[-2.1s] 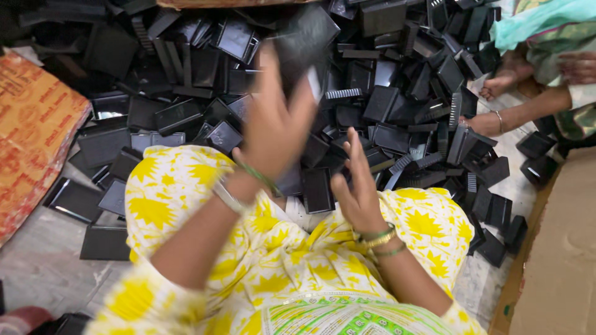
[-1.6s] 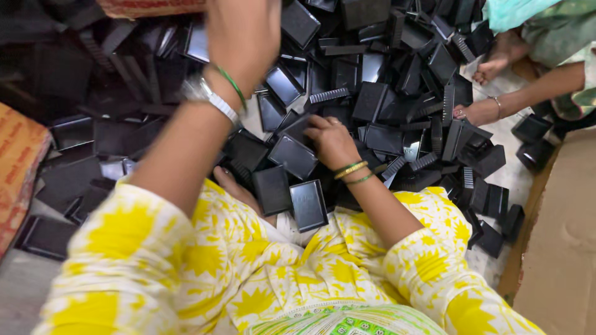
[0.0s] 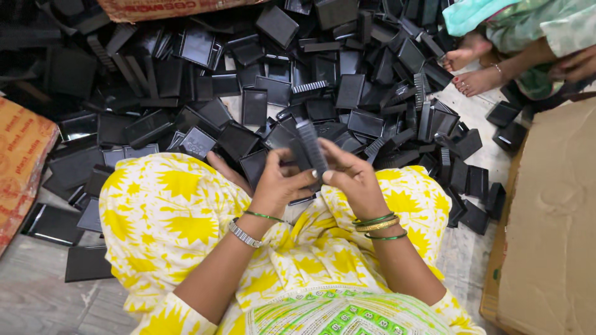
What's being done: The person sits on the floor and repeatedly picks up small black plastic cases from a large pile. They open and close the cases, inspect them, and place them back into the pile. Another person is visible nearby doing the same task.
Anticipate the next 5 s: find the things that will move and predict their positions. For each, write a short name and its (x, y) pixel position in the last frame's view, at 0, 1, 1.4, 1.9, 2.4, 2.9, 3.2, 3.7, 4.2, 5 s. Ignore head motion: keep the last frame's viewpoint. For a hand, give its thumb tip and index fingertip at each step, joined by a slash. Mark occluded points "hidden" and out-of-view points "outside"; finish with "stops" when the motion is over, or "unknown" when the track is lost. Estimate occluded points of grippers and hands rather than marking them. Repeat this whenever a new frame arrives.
black plastic case half: hidden hidden hidden hidden (270, 93) (238, 111) (252, 112) (252, 127) (264, 116) (276, 134)
ribbed black case half: hidden hidden hidden hidden hidden hidden hidden (297, 76) (285, 117) (283, 132)
left hand: (310, 173)/(292, 153) (225, 0)/outside (285, 28)/(278, 18) (260, 139)/(263, 135) (267, 123)/(276, 123) (243, 120)/(236, 119) (241, 119)/(229, 114) (233, 110)/(236, 103) (268, 115)/(258, 102) (282, 145)/(276, 112)
right hand: (331, 174)/(323, 141) (305, 136)/(309, 113) (302, 125)/(306, 123) (303, 118)/(310, 120) (282, 106)/(273, 83) (250, 124)/(240, 105) (255, 124)/(257, 121) (308, 95)/(302, 77) (288, 146)/(288, 114) (289, 152)/(290, 126)

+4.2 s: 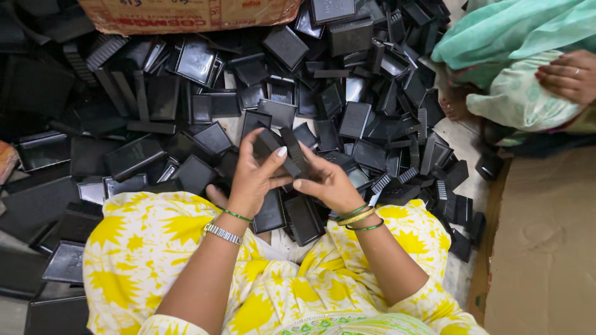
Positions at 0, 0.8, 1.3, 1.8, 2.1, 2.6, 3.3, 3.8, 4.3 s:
black plastic case half: (274, 151) (287, 171) (292, 177) hidden hidden hidden hidden hidden hidden
ribbed black case half: (296, 152) (294, 170) (298, 173) hidden hidden hidden hidden hidden hidden
black plastic case half: (304, 137) (304, 137) (304, 137) (294, 140) (292, 142) (274, 160) (250, 162) (271, 159) (287, 167)
ribbed black case half: hidden hidden hidden hidden hidden hidden hidden (294, 141) (297, 163)
left hand: (281, 153)/(266, 132) (293, 184)/(286, 145) (273, 152)/(279, 138) unknown
right hand: (299, 185)/(299, 148) (302, 193)/(301, 163) (297, 200)/(296, 173) (296, 157)/(291, 155) (290, 160)/(293, 154) (282, 135)/(295, 136) (293, 120)/(296, 115) (313, 143)/(315, 124) (310, 171)/(304, 157)

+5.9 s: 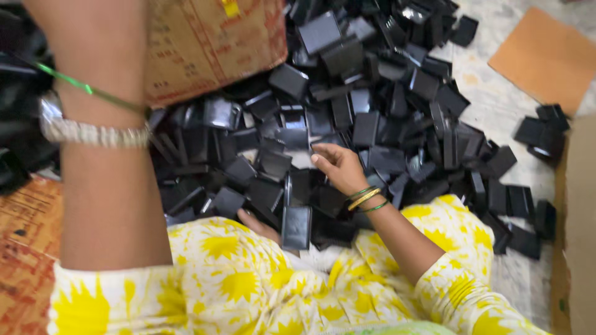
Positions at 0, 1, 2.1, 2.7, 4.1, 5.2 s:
black plastic case half: hidden (268, 160) (291, 161) (314, 185) hidden hidden
ribbed black case half: hidden hidden (311, 155) (317, 183) hidden hidden
black plastic case half: hidden hidden hidden hidden (262, 157) (303, 163)
ribbed black case half: hidden hidden hidden hidden (292, 146) (311, 163)
left hand: outside (274, 160)/(278, 159) (294, 160)/(281, 143) (314, 176)/(319, 173) (254, 157)/(256, 153) (294, 157)/(293, 142)
right hand: (314, 160)/(312, 148) (297, 155)/(300, 157) (320, 166)/(315, 152) (321, 169)/(319, 157) (291, 152)/(292, 138) (320, 168)/(317, 152)

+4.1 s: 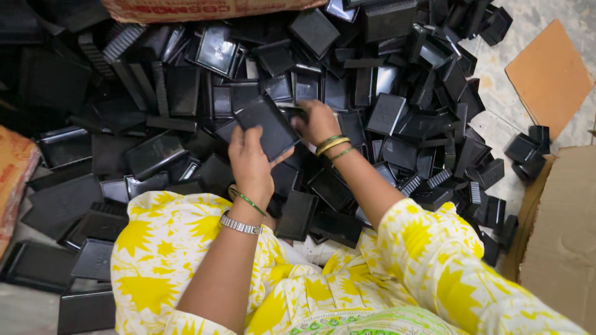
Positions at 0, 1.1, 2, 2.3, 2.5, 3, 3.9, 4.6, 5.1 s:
black plastic case half: (267, 128) (316, 146) (306, 151) (332, 166) (329, 166) hidden hidden hidden hidden
ribbed black case half: (294, 115) (326, 148) (310, 151) (334, 164) (331, 164) hidden hidden hidden hidden
black plastic case half: hidden hidden hidden hidden hidden (273, 89) (265, 83) (287, 139) (260, 131)
left hand: (259, 126)/(260, 121) (311, 139)/(308, 118) (321, 144)/(318, 125) (334, 158)/(333, 149) (330, 154)/(328, 150) (244, 118)/(260, 114) (262, 127)/(256, 118) (284, 131)/(280, 132) (233, 117)/(243, 111)
right hand: (293, 122)/(296, 106) (337, 157)/(333, 135) (325, 162)/(327, 137) (350, 139)/(341, 134) (341, 142)/(337, 139) outside (272, 110)/(279, 68) (311, 132)/(294, 147) (308, 115)/(311, 111)

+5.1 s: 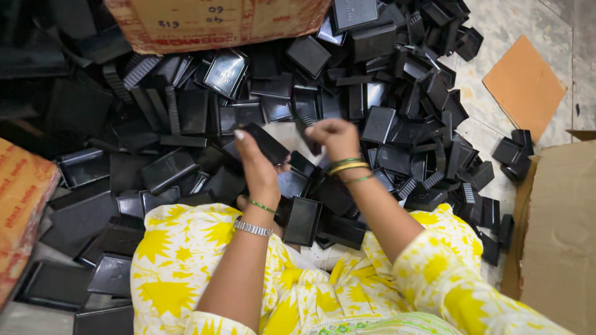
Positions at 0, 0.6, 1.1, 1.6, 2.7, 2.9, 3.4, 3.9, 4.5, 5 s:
black plastic case half: (265, 144) (305, 145) (316, 158) hidden hidden hidden hidden hidden hidden hidden
ribbed black case half: (308, 135) (321, 142) (320, 158) hidden hidden hidden hidden hidden hidden hidden
black plastic case half: (277, 109) (277, 109) (277, 109) (277, 109) (270, 121) (282, 135) (268, 143) (267, 138) (308, 146) (318, 157)
ribbed black case half: hidden hidden hidden (307, 105) (307, 105) (307, 105) (306, 105) (313, 132) (317, 141) (322, 153)
left hand: (242, 132)/(249, 127) (307, 141)/(297, 121) (297, 138)/(302, 133) (231, 131)/(243, 125) (263, 141)/(252, 131) (269, 142)/(255, 132) (268, 147)/(258, 136) (237, 131)/(257, 115) (307, 146)/(295, 117) (295, 132)/(304, 135)
right hand: (308, 128)/(310, 125) (328, 159)/(323, 137) (319, 174)/(311, 160) outside/(323, 2) (280, 139)/(267, 107) (287, 148)/(288, 122) (295, 125)/(298, 112) (308, 142)/(315, 141) (327, 153)/(319, 132) (323, 167)/(318, 161)

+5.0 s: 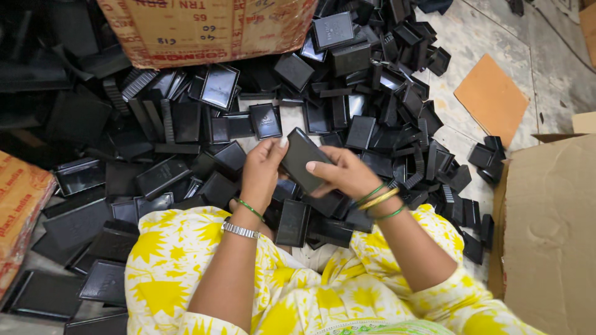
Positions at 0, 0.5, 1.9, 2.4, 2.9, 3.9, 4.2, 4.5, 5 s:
black plastic case half: hidden hidden (257, 150) (275, 153) (295, 153) hidden hidden hidden hidden
left hand: (283, 137)/(292, 142) (228, 137)/(235, 134) (259, 147)/(252, 134) (239, 135)/(258, 118) (293, 150)/(284, 125) (228, 134)/(240, 125) (233, 138)/(238, 136) (250, 144)/(247, 138) (259, 149)/(253, 141)
right hand: (310, 168)/(306, 164) outside (306, 168)/(304, 160) (333, 154)/(337, 143) (324, 164)/(323, 147) (317, 37)/(313, 35) (274, 112)/(279, 114) (298, 126)/(299, 120) (301, 151)/(298, 150)

